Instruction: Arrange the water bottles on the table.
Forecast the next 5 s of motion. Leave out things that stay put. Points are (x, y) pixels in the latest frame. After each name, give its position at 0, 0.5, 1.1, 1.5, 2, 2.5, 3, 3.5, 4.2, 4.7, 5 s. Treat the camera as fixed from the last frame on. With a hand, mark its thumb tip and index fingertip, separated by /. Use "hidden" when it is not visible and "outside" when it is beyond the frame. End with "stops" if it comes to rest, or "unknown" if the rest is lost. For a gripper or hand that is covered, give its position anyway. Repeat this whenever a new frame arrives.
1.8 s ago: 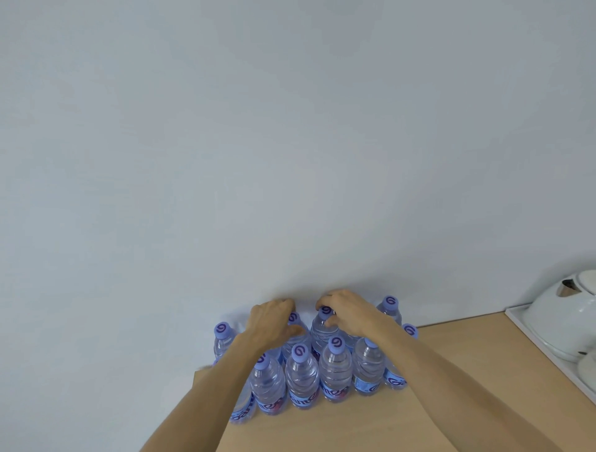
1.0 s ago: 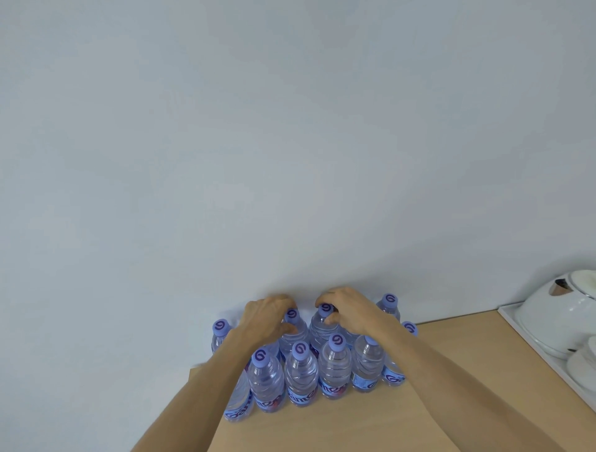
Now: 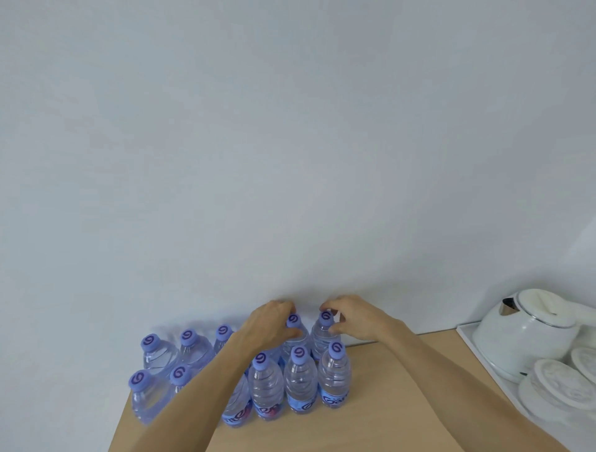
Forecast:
water bottle with blue cap: (150, 396) (150, 396) (150, 396) (150, 396) (150, 396) (150, 396) (125, 421) (123, 426) (122, 429) (108, 431) (108, 431)
water bottle with blue cap: (183, 382) (183, 382) (183, 382) (183, 382) (183, 382) (183, 382) (177, 408) (182, 406) (185, 406) stops
left hand: (298, 329)/(287, 314) (299, 329)/(294, 312) (298, 328)/(284, 318) (297, 328)/(285, 317) (226, 329)/(228, 324) (152, 379)/(134, 372) (144, 391)/(126, 386) (139, 393)/(131, 386) (143, 390)/(143, 381) (133, 398)/(136, 377) (135, 394)/(138, 380)
right hand: (328, 327)/(320, 306) (325, 327)/(316, 310) (324, 325)/(319, 312) (318, 328)/(327, 313) (263, 320)/(268, 310) (178, 377)/(179, 357) (182, 388)/(171, 371) (183, 388)/(178, 371) (182, 385)/(183, 371) (176, 388)/(184, 375) (175, 388)/(183, 372)

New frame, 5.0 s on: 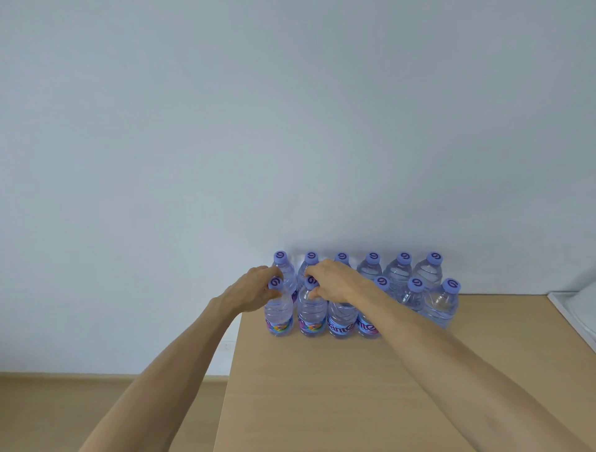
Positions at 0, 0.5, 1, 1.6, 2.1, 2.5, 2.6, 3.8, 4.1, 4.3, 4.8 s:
water bottle with blue cap: (278, 308) (281, 308) (281, 309) (303, 306) stops
water bottle with blue cap: (312, 308) (311, 308) (310, 309) (327, 308) stops
water bottle with blue cap: (369, 322) (369, 322) (369, 322) (369, 322) (372, 310) stops
left hand: (278, 292)/(278, 283) (280, 289)/(282, 282) (282, 293)/(280, 283) (345, 292)/(336, 270) (350, 289)/(345, 280) (351, 293)/(344, 286) (349, 291)/(343, 285) (347, 294)/(342, 284) (343, 293)/(343, 286) (343, 292)/(342, 284) (344, 295)/(338, 280)
right hand: (310, 293)/(317, 282) (309, 294)/(316, 282) (309, 293)/(312, 280) (369, 294)/(368, 274) (385, 291)/(385, 284) (382, 293)/(377, 281) (383, 293)/(378, 281) (378, 294)/(383, 280) (376, 294)/(384, 281) (377, 294)/(386, 282) (378, 298)/(374, 274)

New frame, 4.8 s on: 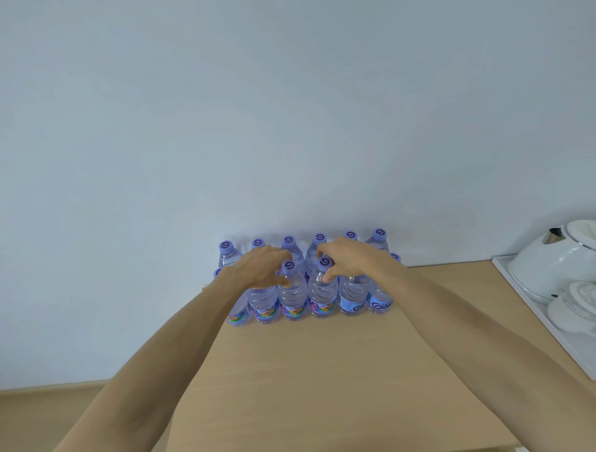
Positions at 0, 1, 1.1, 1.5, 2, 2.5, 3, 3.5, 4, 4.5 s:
water bottle with blue cap: (323, 289) (333, 297) stops
water bottle with blue cap: (380, 294) (396, 285) (396, 285) (397, 284) (398, 285) (398, 285) (402, 285) (397, 287) stops
left hand: (290, 278)/(284, 265) (360, 267)/(357, 258) (359, 268)/(360, 259) (356, 263)/(353, 257) (357, 268)/(354, 261) (362, 272)/(349, 262) (358, 268)/(348, 262) stops
right hand: (322, 278)/(320, 255) (394, 269)/(395, 265) (393, 270)/(394, 263) (389, 271)/(390, 260) (388, 272)/(392, 260) (387, 273)/(393, 261) (398, 266)/(391, 262) (392, 269)/(385, 263) (390, 270)/(401, 263) (394, 266)/(384, 260)

